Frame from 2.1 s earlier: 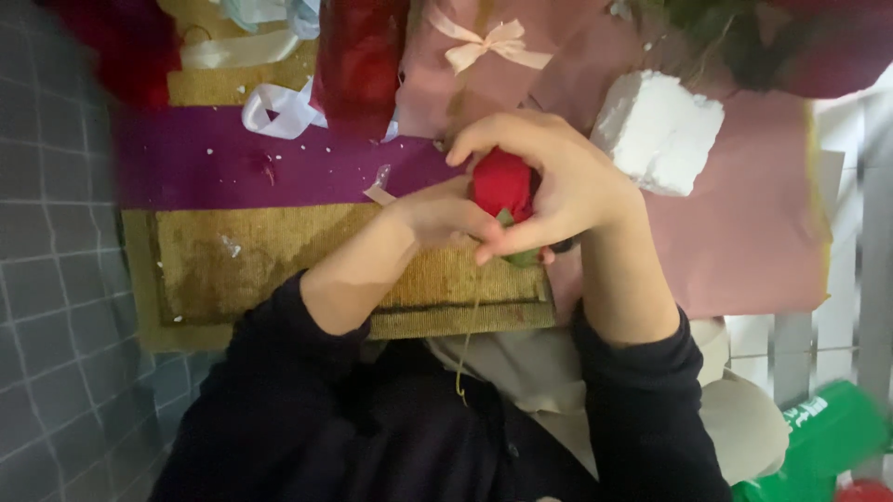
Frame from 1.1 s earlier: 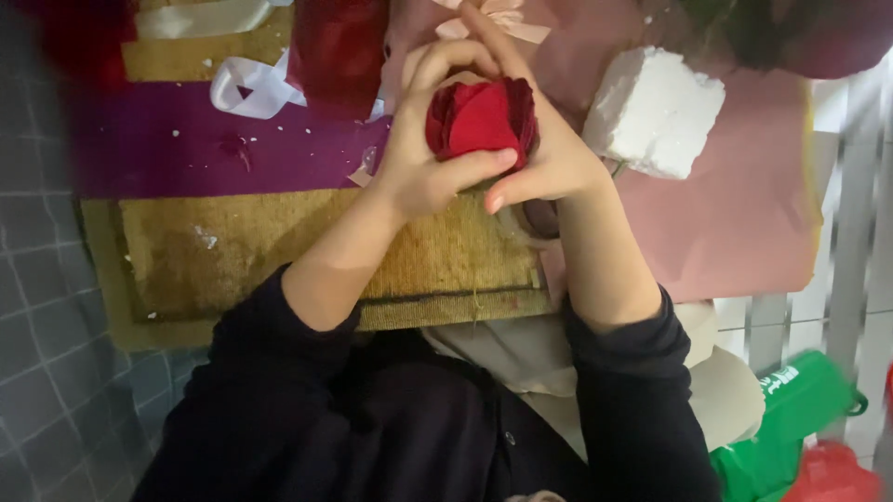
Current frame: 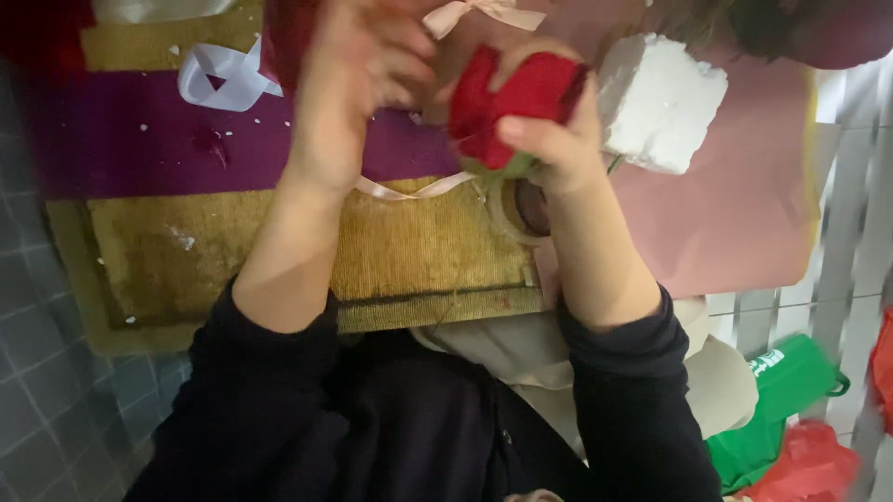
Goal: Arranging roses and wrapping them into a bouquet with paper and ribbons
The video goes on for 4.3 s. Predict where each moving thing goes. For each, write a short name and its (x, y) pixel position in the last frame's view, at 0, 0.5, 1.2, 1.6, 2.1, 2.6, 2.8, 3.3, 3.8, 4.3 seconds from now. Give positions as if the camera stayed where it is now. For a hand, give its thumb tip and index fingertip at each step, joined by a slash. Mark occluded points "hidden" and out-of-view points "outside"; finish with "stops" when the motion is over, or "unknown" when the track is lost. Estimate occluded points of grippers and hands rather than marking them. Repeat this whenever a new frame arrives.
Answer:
red artificial rose with thin stem: (513, 106) (486, 132) (468, 125) outside outside (484, 24) outside (505, 76) (430, 82) (493, 61)
left hand: (384, 73)/(411, 7) (518, 206)/(490, 39) (497, 168)/(545, 41) (579, 20)/outside outside unknown
right hand: (497, 136)/(495, 88) (468, 162)/(489, 140) (682, 132)/(551, 57) (509, 137)/(495, 138) (566, 156)/(567, 122) (625, 192)/(694, 17) (604, 102)/outside (622, 143)/(634, 127) (585, 93)/(577, 63) (563, 228)/outside

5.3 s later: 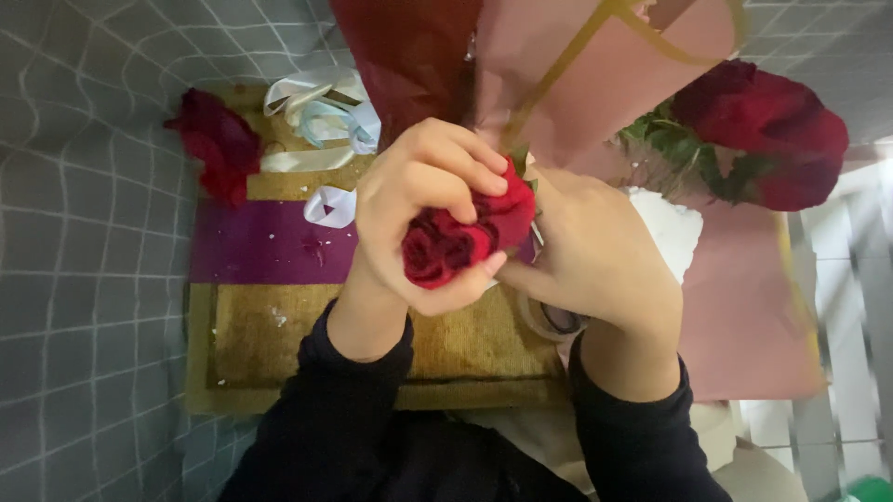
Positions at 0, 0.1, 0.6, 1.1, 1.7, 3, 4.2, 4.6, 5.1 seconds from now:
red artificial rose with thin stem: (472, 227) (483, 228) (507, 245) (494, 244) (513, 264) (519, 273) (546, 249) (541, 209) (540, 222)
left hand: (501, 253)/(469, 218) (509, 261)/(480, 224) (536, 272)/(515, 240) (525, 267)/(487, 250) (540, 297)/(513, 263) (543, 291)/(529, 258) (546, 370)/(567, 185) (530, 223)/(525, 117) (531, 245)/(520, 118)
right hand: (498, 261)/(510, 199) (509, 261)/(516, 185) (561, 248)/(568, 113) (501, 250)/(521, 216) (500, 298)/(508, 205) (507, 279)/(501, 200) (550, 261)/(549, 193) (546, 288)/(557, 95) (547, 261)/(551, 164)

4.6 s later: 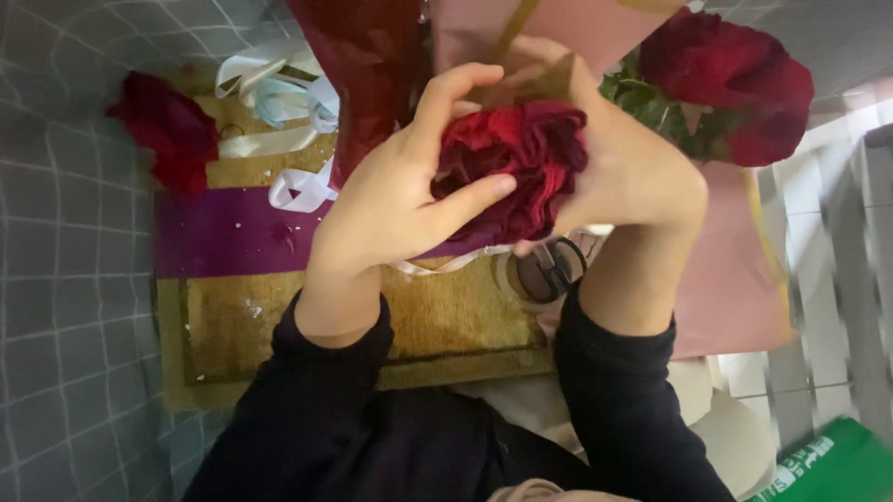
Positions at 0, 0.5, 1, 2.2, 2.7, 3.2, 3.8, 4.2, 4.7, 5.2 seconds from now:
red artificial rose with thin stem: (512, 170) (512, 184) (520, 180) (513, 167) (514, 167) (507, 174) (496, 161) (499, 152) (507, 158) (502, 161)
left hand: (502, 186)/(488, 72) (506, 210)/(483, 75) (488, 256)/(501, 112) (504, 223)/(485, 81) (491, 171)/(476, 77) (462, 151)/(464, 79) (469, 150)/(445, 68) (495, 195)/(458, 75) (464, 280)/(500, 111) (494, 232)/(484, 79)
right hand: (523, 252)/(521, 49) (522, 224)/(519, 122) (572, 106)/(556, 67) (538, 146)/(523, 59) (542, 133)/(525, 60) (525, 160)/(513, 81) (509, 166)/(513, 54) (523, 125)/(518, 46) (528, 116)/(507, 45) (542, 108)/(506, 61)

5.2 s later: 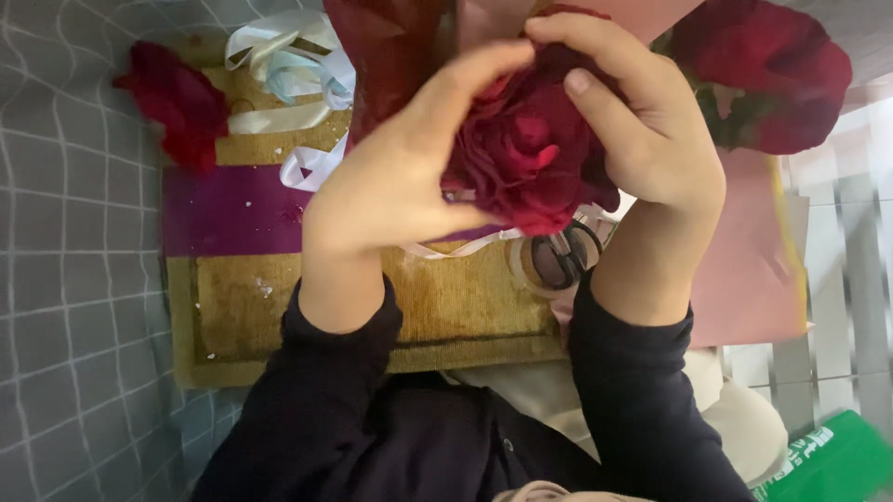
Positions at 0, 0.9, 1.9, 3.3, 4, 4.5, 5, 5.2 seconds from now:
red artificial rose with thin stem: (530, 142) (486, 106) (453, 154) (500, 135) (511, 190) (500, 174) (498, 163) (494, 170)
left hand: (515, 218)/(521, 51) (465, 228)/(413, 66) (481, 195)/(419, 131) (494, 175)/(445, 53) (532, 247)/(504, 57) (527, 242)/(529, 77) (525, 211)/(506, 93) (517, 216)/(507, 70)
right hand: (577, 87)/(542, 33) (488, 185)/(516, 32) (472, 261)/(446, 62) (457, 162)/(466, 135) (484, 202)/(500, 188) (450, 232)/(464, 111) (450, 274)/(478, 60) (437, 277)/(463, 56)

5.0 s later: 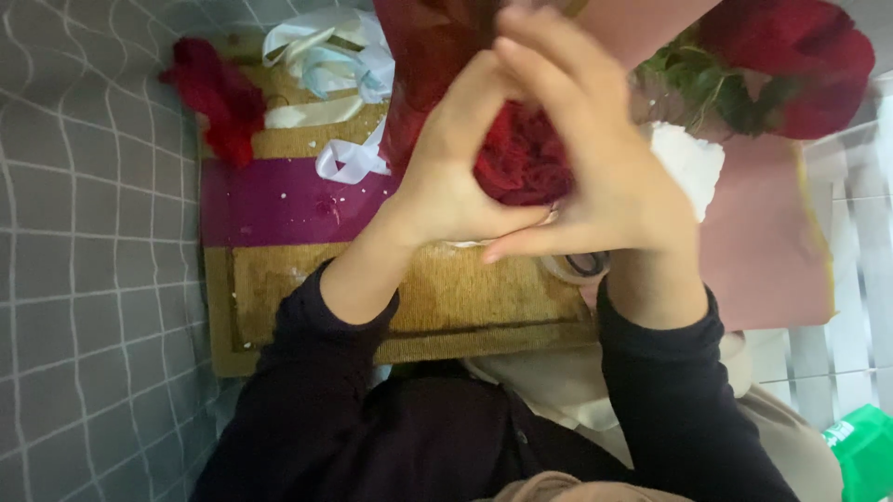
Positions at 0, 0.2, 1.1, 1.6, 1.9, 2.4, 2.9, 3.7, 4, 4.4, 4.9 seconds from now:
red artificial rose with thin stem: (523, 153) (519, 161) (518, 172) (509, 177) (460, 149) (478, 141) (523, 171) (591, 113) (586, 118) (559, 92) (554, 109)
left hand: (548, 202)/(533, 83) (539, 208)/(532, 60) (524, 198)/(540, 146) (534, 208)/(536, 148) (499, 178)/(479, 121) (526, 168)/(498, 130) (567, 255)/(494, 61) (563, 175)/(580, 45) (579, 199)/(590, 5) (568, 170)/(579, 37) (567, 193)/(566, 20)
right hand: (474, 265)/(507, 50) (460, 268)/(491, 46) (481, 191)/(459, 134) (500, 223)/(475, 101) (528, 258)/(507, 79) (500, 210)/(485, 93) (484, 236)/(495, 109) (515, 186)/(594, 45) (525, 190)/(570, 48) (491, 169)/outside (470, 204)/outside

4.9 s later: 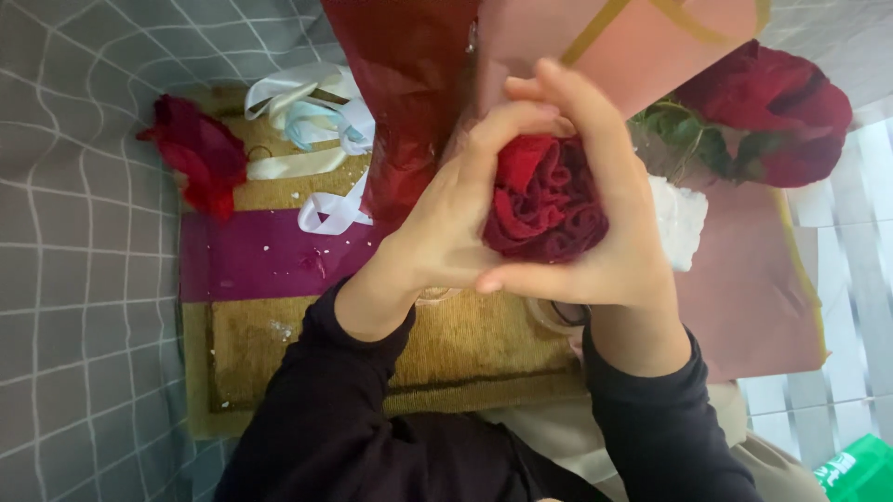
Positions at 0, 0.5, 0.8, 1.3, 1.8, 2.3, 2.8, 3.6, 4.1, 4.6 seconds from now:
red artificial rose with thin stem: (544, 198) (566, 194) (559, 204) (551, 218) (546, 226) (559, 236) (526, 233) (464, 275) (362, 287) (488, 204)
left hand: (561, 271)/(552, 118) (573, 252)/(538, 150) (559, 248)/(523, 183) (562, 281)/(559, 124) (578, 256)/(532, 107) (589, 246)/(531, 104) (529, 266)/(541, 90) (493, 318)/(490, 234) (272, 280)/(284, 270) (392, 207)/(491, 139)
right hand: (466, 286)/(565, 66) (526, 252)/(653, 137) (530, 271)/(644, 178) (495, 282)/(610, 213) (461, 281)/(540, 152) (497, 243)/(527, 240) (478, 255)/(490, 232) (546, 321)/(549, 176) (582, 262)/(566, 258) (707, 248)/(696, 235)

